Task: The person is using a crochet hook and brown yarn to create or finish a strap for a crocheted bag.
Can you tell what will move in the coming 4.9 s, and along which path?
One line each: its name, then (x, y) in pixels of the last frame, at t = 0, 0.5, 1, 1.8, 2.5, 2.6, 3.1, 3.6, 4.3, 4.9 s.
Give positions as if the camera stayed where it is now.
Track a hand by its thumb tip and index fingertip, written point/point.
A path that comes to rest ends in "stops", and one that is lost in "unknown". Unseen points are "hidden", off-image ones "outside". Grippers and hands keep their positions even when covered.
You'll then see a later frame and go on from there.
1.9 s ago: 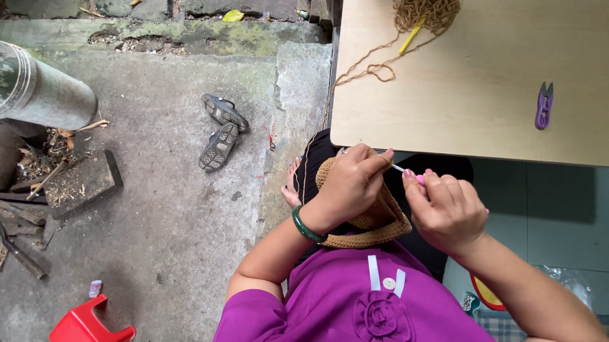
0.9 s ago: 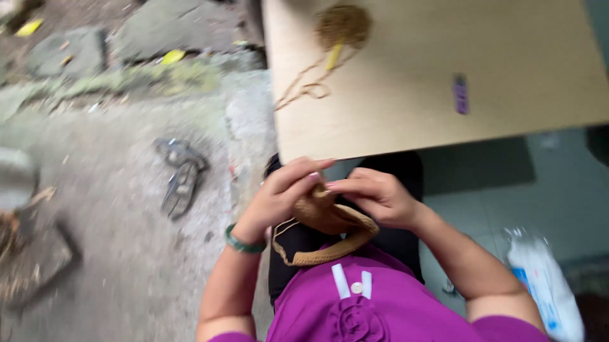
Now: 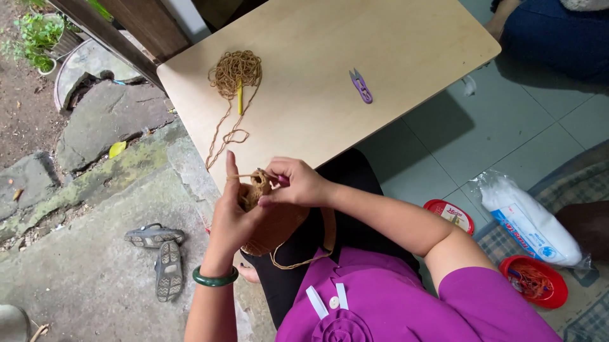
brown crocheted bag: (274, 220) (287, 147) (342, 90) (433, 118) (421, 122) stops
pink crochet hook: (281, 180) (260, 106) (325, 115) (416, 142) (403, 143) stops
brown yarn strand: (240, 176) (209, 140) (271, 167) (335, 171) (357, 179) (355, 180) (353, 179) (359, 183) (364, 182) (365, 179)
left hand: (269, 204)/(230, 156) (268, 136)/(189, 126) (269, 186)/(265, 176) (318, 180)/(315, 167) (352, 183)/(351, 175) (352, 186)/(351, 176) (346, 173)/(344, 158) (354, 177)/(353, 162) (357, 177)/(353, 164) (357, 179)/(359, 167)
right hand: (260, 202)/(267, 185) (254, 127)/(262, 114) (299, 153)/(309, 130) (370, 185)/(369, 143) (362, 177)/(356, 180) (359, 177)/(356, 182) (378, 193)/(378, 187) (356, 199)/(375, 181) (377, 189)/(371, 189) (386, 187)/(390, 184)

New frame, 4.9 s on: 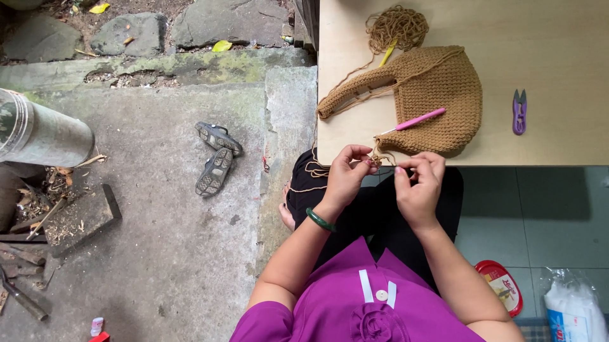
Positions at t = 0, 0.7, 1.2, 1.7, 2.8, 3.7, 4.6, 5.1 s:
left hand: (368, 161)/(370, 150) (383, 163)/(383, 155) (376, 162)/(377, 152) (379, 169)/(377, 165) (354, 165)/(356, 156) (368, 169)/(368, 170) (367, 155)/(366, 157) (380, 158)/(381, 161)
right hand: (398, 167)/(402, 164) (387, 161)/(388, 161) (393, 164)/(391, 168) (387, 165)/(391, 165) (394, 164)/(396, 165) (392, 166)/(397, 166) (393, 166)/(396, 165) (392, 162)/(392, 162)

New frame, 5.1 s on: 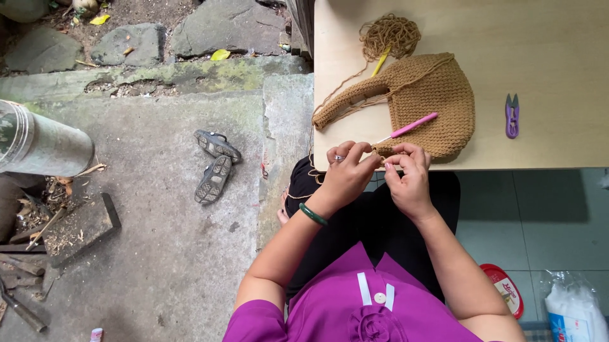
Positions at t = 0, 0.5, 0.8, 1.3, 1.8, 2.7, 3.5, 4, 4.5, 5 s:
brown yarn strand: (381, 161) (378, 160) (373, 154) (359, 154) (361, 156) (364, 156) (368, 158) (368, 163) (375, 164) (373, 161)
left hand: (375, 161)/(377, 164) (372, 163)/(369, 165) (365, 152)/(364, 152) (355, 152)/(354, 143) (367, 174)/(354, 143) (306, 168)/(305, 147) (361, 159)/(364, 158) (362, 162)/(362, 160) (371, 167)/(371, 166) (367, 161)/(367, 161)
right hand: (387, 165)/(388, 165) (385, 161)/(387, 160) (385, 162)/(387, 162) (374, 156)/(370, 144) (362, 158)/(358, 155) (369, 157)/(368, 151) (370, 161)/(370, 150) (377, 159)/(372, 162) (378, 160)/(378, 163) (379, 161)/(379, 164)

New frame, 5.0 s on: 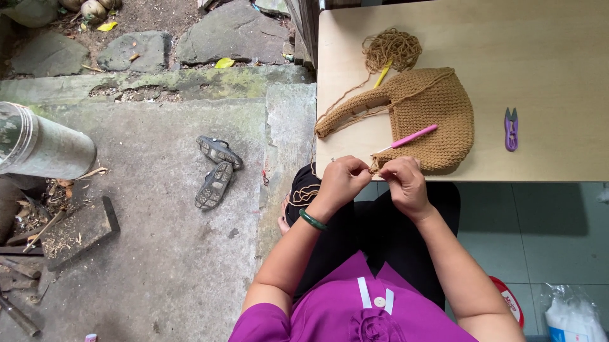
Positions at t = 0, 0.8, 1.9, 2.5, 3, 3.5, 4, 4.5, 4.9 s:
brown yarn strand: (374, 171) (375, 169) (374, 165) (374, 165) (376, 163) (376, 160) (380, 152) (369, 167) (361, 168)
left hand: (368, 170)/(368, 171) (367, 165)/(372, 161) (365, 158)/(367, 157) (376, 166)/(372, 146) (376, 166)/(374, 156) (371, 158)/(371, 162) (378, 170)/(379, 146) (363, 160)/(372, 157) (273, 156)/(294, 151)
right hand: (380, 171)/(380, 174) (384, 165)/(380, 164) (395, 174)/(395, 182) (374, 169)/(375, 166) (378, 165)/(376, 161) (386, 156)/(384, 159) (395, 144)/(397, 139) (373, 166)/(365, 159) (375, 167)/(369, 166)

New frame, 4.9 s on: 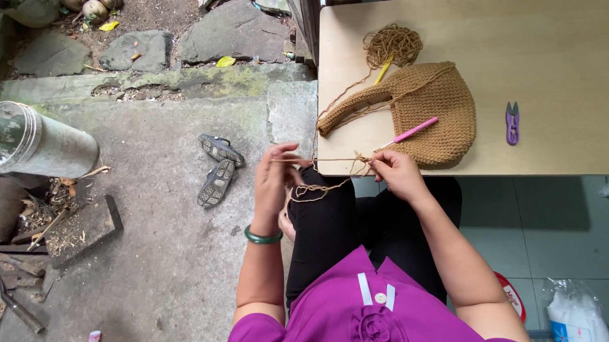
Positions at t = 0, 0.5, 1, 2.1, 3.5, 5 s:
brown yarn strand: (361, 163) (363, 166) (370, 164) (378, 165) (368, 171) (374, 176)
left hand: (274, 151)/(294, 147) (323, 176)/(324, 165) (364, 162)/(363, 162) (365, 157)/(362, 144) (355, 195)/(362, 158) (358, 172)/(362, 142)
right hand: (376, 162)/(369, 161) (372, 164)/(366, 159) (375, 164)/(372, 151) (391, 170)/(391, 170) (377, 166)/(376, 167) (393, 199)/(386, 202)

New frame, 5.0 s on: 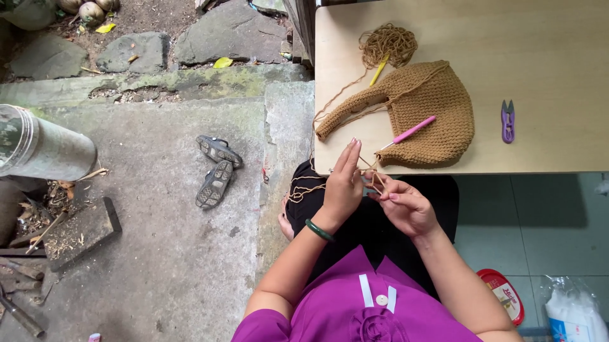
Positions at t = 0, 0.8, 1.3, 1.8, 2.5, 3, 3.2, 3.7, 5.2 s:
brown yarn strand: (372, 176) (373, 173) (366, 171) (367, 170) (377, 172) (366, 176) (365, 173) (371, 182) (394, 169)
left hand: (356, 172)/(360, 142) (356, 163)/(355, 150) (355, 160)/(360, 154) (359, 167)/(367, 165) (342, 156)/(357, 170) (312, 178)/(319, 186) (339, 181)/(324, 155) (367, 175)/(391, 161) (391, 163)/(395, 163)
right hand: (391, 199)/(384, 201) (401, 185)/(390, 177) (388, 185)/(378, 182) (358, 177)/(359, 170) (402, 174)/(397, 175) (418, 174)/(376, 166) (409, 178)/(373, 166) (409, 177)/(370, 175) (402, 166)/(392, 172)

